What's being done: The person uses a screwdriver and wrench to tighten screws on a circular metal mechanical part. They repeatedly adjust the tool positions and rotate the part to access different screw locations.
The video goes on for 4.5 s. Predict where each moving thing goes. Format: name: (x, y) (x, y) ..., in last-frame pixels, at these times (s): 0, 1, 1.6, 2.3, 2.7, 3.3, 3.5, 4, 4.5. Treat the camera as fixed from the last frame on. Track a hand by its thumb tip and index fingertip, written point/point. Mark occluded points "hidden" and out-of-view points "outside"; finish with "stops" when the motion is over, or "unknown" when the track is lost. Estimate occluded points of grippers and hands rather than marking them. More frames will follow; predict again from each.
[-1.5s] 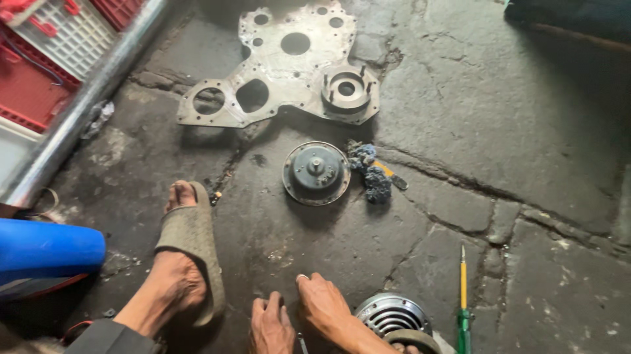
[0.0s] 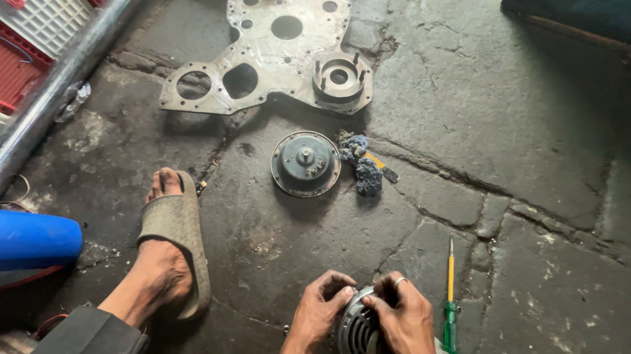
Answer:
round chrome grille part: (373, 325) (379, 326) (386, 319) (389, 314) stops
green and yellow screwdriver: (451, 301) (451, 301) (458, 304) (473, 345) (474, 338) (474, 336) (471, 339) (464, 330) (455, 326)
left hand: (350, 291)/(352, 288) (356, 295)/(367, 290) (377, 308)/(366, 280) (382, 304)/(376, 286) (381, 300)/(376, 283) (382, 301)/(377, 283) (382, 301)/(377, 283) (385, 303)/(375, 286) (387, 303)/(377, 286)
right hand: (369, 298)/(378, 291) (379, 321)/(375, 304) (452, 328)/(469, 319) outside/(486, 330) outside/(494, 325) outside/(500, 323) outside/(495, 324) (489, 333)/(500, 328) (491, 338)/(492, 297)

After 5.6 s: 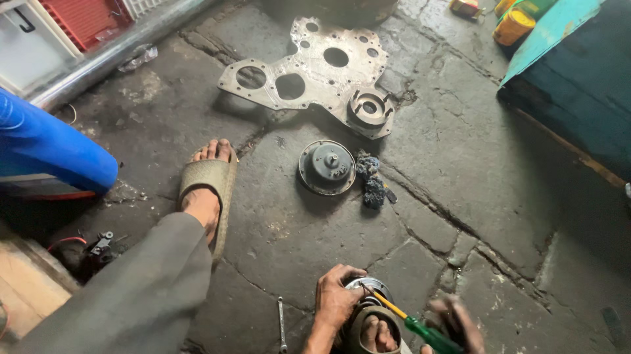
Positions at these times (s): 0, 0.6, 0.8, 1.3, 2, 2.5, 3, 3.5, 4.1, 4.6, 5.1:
green and yellow screwdriver: (406, 319) (398, 314) (387, 319) (402, 311) (409, 309) (407, 310) (395, 315) (398, 315) (405, 325) (401, 326) (397, 313)
left hand: (365, 288)/(362, 272) (366, 290)/(362, 273) (363, 292)/(363, 275) (362, 291)/(357, 274) (358, 296)/(349, 278) (356, 299)/(351, 284) (360, 297)/(351, 282) stops
right hand: (438, 332)/(448, 302) (426, 323)/(446, 304) (423, 319)/(418, 324) (417, 331)/(454, 302) (434, 320)/(465, 294) (428, 322)/(460, 292) (422, 325)/(432, 311) (414, 334)/(432, 312) (443, 321)/(445, 315) (424, 330)/(432, 311) (418, 324)/(434, 306)

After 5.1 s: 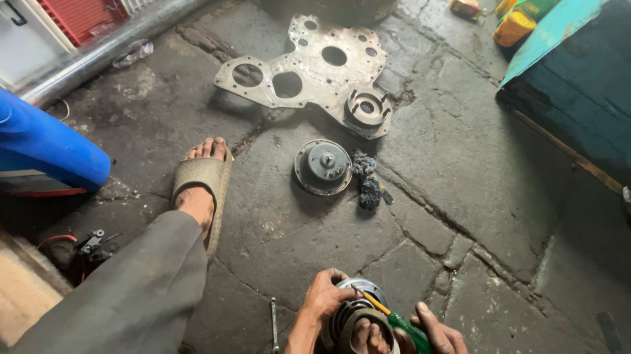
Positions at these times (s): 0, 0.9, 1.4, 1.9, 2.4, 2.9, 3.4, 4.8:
green and yellow screwdriver: (390, 315) (403, 302) (415, 320) (416, 315) (420, 317) (422, 325) stops
right hand: (411, 326)/(426, 308) (413, 299)/(427, 313) (426, 321)/(432, 324) (429, 329)/(431, 330) (432, 322)/(443, 332) (430, 343)/(442, 317) (439, 348)/(448, 317) (431, 350)/(445, 317)

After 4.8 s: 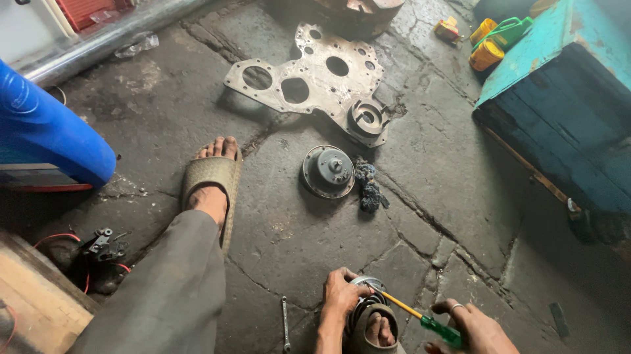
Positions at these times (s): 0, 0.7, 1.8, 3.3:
right hand: (431, 340)/(439, 311) (435, 314)/(435, 331) (435, 338)/(426, 313) (429, 320)/(429, 324)

